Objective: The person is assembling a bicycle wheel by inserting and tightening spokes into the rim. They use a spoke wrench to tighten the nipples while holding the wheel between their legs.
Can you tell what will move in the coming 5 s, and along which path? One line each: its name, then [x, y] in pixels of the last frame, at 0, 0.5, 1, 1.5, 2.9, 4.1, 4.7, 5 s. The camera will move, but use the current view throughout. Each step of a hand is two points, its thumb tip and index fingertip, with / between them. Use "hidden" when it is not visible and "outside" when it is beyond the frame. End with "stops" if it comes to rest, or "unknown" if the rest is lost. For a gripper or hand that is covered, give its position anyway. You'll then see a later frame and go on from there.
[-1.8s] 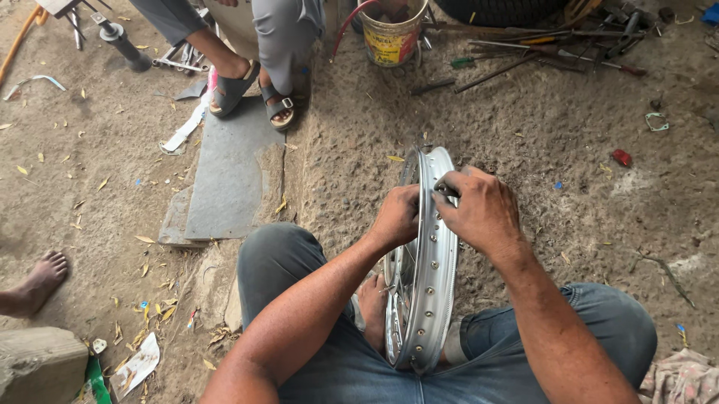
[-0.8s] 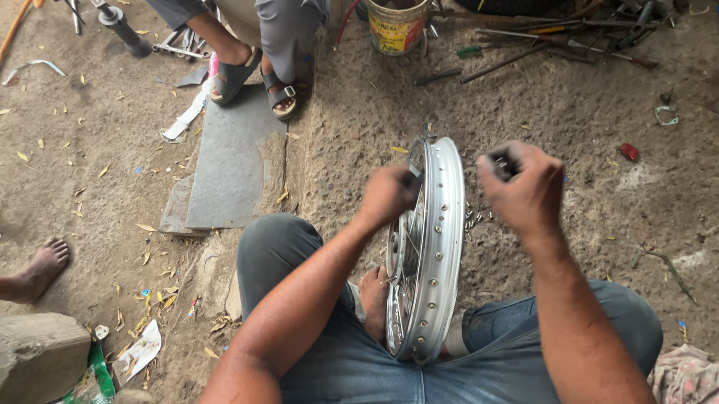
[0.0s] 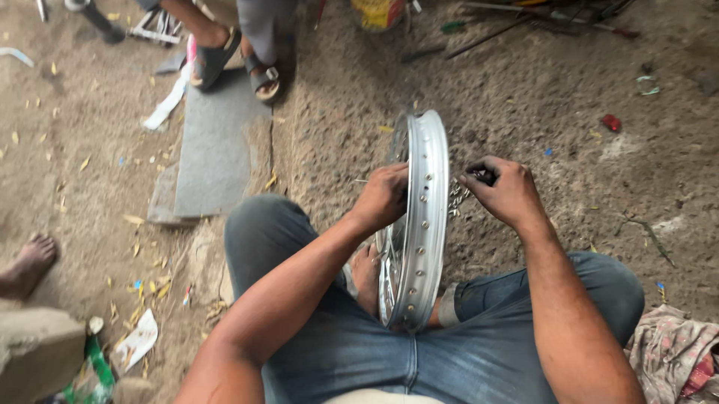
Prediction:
silver spoked wheel rim: [413, 222] [410, 225] [416, 227] [412, 224] [435, 212] [430, 229] [415, 243] [416, 240]
left hand: [415, 192]/[424, 182] [416, 185]/[425, 185] [418, 182]/[421, 179] [420, 189]/[422, 180] [448, 178]/[444, 166] [443, 197]/[443, 186] [434, 204]/[430, 194] [436, 202]/[431, 192]
right hand: [462, 182]/[473, 172] [459, 185]/[469, 175] [463, 184]/[475, 171] [464, 181]/[473, 170] [486, 167]/[492, 159] [486, 187]/[492, 172] [434, 199]/[441, 182] [436, 202]/[441, 187]

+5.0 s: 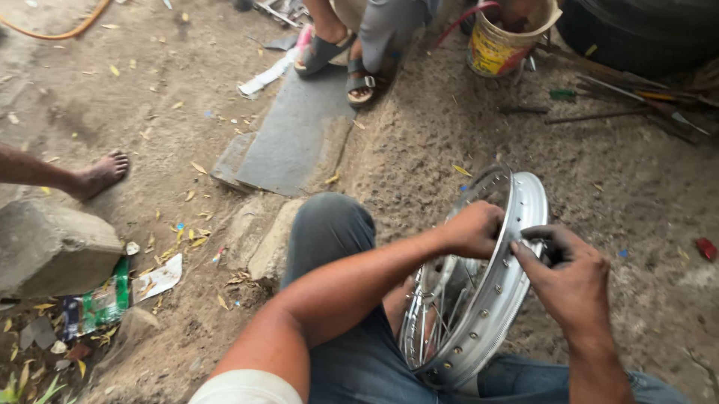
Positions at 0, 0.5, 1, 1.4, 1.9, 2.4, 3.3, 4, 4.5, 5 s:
left hand: [509, 248]/[507, 237] [505, 249]/[509, 238] [503, 253]/[505, 238] [507, 247]/[515, 242] [506, 250]/[511, 240] [501, 254]/[504, 241] [503, 250]/[503, 241] [492, 242]/[502, 226] [488, 220]/[494, 219] [480, 266]/[498, 263]
right hand: [518, 250]/[527, 236] [520, 247]/[524, 231] [519, 251]/[524, 234] [520, 252]/[527, 236] [519, 252]/[523, 236] [524, 254]/[527, 232] [521, 249]/[525, 233] [571, 237]/[574, 234] [554, 242]/[567, 244] [561, 241]/[571, 236]

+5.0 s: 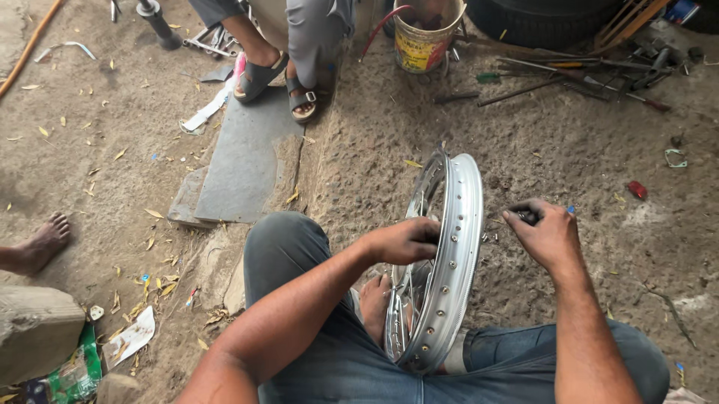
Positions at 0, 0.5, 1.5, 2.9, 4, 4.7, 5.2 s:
left hand: [438, 255]/[453, 248] [442, 250]/[449, 246] [449, 257]/[461, 235] [450, 251]/[460, 229] [455, 252]/[461, 239] [455, 250]/[464, 229] [454, 256]/[462, 244]
right hand: [505, 215]/[513, 208] [504, 218]/[511, 210] [456, 264]/[463, 247] [456, 257]/[460, 238] stops

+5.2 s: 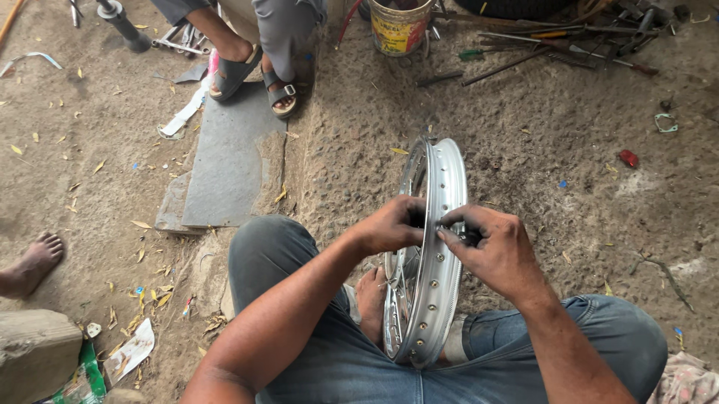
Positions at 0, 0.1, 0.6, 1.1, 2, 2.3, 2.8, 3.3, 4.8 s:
silver spoked wheel rim: [426, 252] [427, 254] [422, 245] [442, 222] [425, 192] [403, 188] [417, 220] [409, 229] [418, 247]
left hand: [439, 242]/[446, 229] [437, 240]/[446, 223] [400, 198]/[404, 178] [430, 248]/[442, 244] [431, 165]/[438, 165] [409, 157]/[414, 158] [427, 169]/[434, 165] [427, 173]/[432, 169] [433, 207]/[441, 194]
right hand: [443, 239]/[446, 223] [444, 244]/[444, 219] [483, 205]/[493, 194] [487, 194]/[501, 192] [465, 231]/[470, 218] [395, 285]/[406, 269] [424, 306]/[411, 289] [457, 214]/[458, 220] [474, 189]/[478, 186]

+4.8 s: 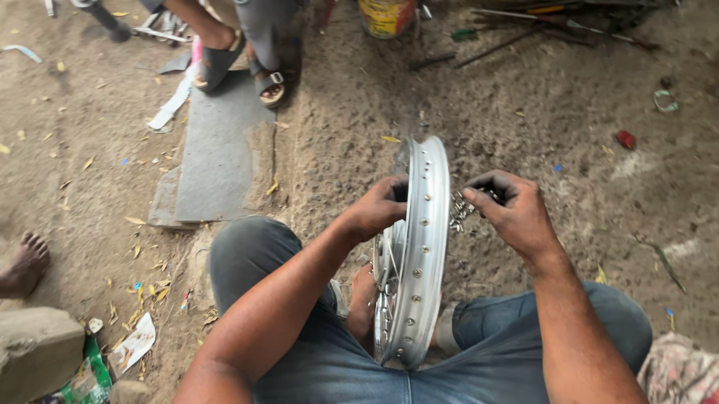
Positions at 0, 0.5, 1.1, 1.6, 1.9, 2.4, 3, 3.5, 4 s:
silver spoked wheel rim: [412, 254] [412, 254] [412, 254] [414, 246] [419, 235] [418, 237] [418, 237] [418, 239] [411, 258]
flat dark metal spoke wrench: hidden [504, 195] [462, 202] [470, 203] [486, 190] [473, 203] [470, 202] [479, 199] [462, 211]
right hand: [467, 193]/[471, 189] [486, 204]/[480, 190] [470, 207]/[470, 214] [474, 194]/[474, 205] [494, 180]/[489, 194] [479, 181]/[490, 206] [487, 177]/[486, 197] [476, 182]/[479, 197] [478, 184]/[476, 193]

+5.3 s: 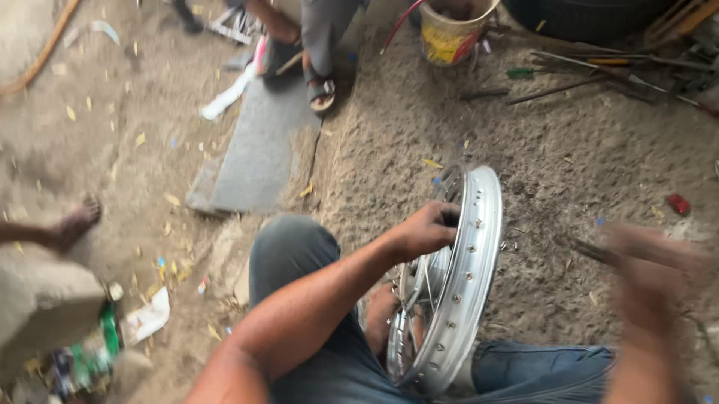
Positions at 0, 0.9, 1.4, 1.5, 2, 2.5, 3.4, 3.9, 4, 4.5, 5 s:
silver spoked wheel rim: [447, 281] [449, 274] [449, 277] [448, 277] [448, 279] [447, 276] [454, 269] [457, 275] stops
flat dark metal spoke wrench: [593, 251] [554, 232] [526, 219] [566, 213] [509, 216] [523, 218] [544, 230] [534, 235] stops
left hand: [473, 233]/[481, 225] [482, 229]/[489, 225] [481, 231]/[489, 216] [484, 231]/[493, 223] [478, 228]/[486, 216] [481, 230]/[486, 226] [476, 244]/[484, 229] [468, 237]/[472, 229] [470, 248]/[489, 242] [460, 246]/[484, 238] [472, 242]/[482, 237]
right hand: [523, 222]/[532, 235] [687, 203]/[665, 246] [531, 233]/[521, 231] [551, 233]/[540, 226] [483, 224]/[494, 213] [490, 215]/[491, 206] [520, 229]/[527, 219] [515, 236]/[521, 220] [514, 238]/[519, 224] [513, 240]/[519, 226] [513, 241]/[519, 230]

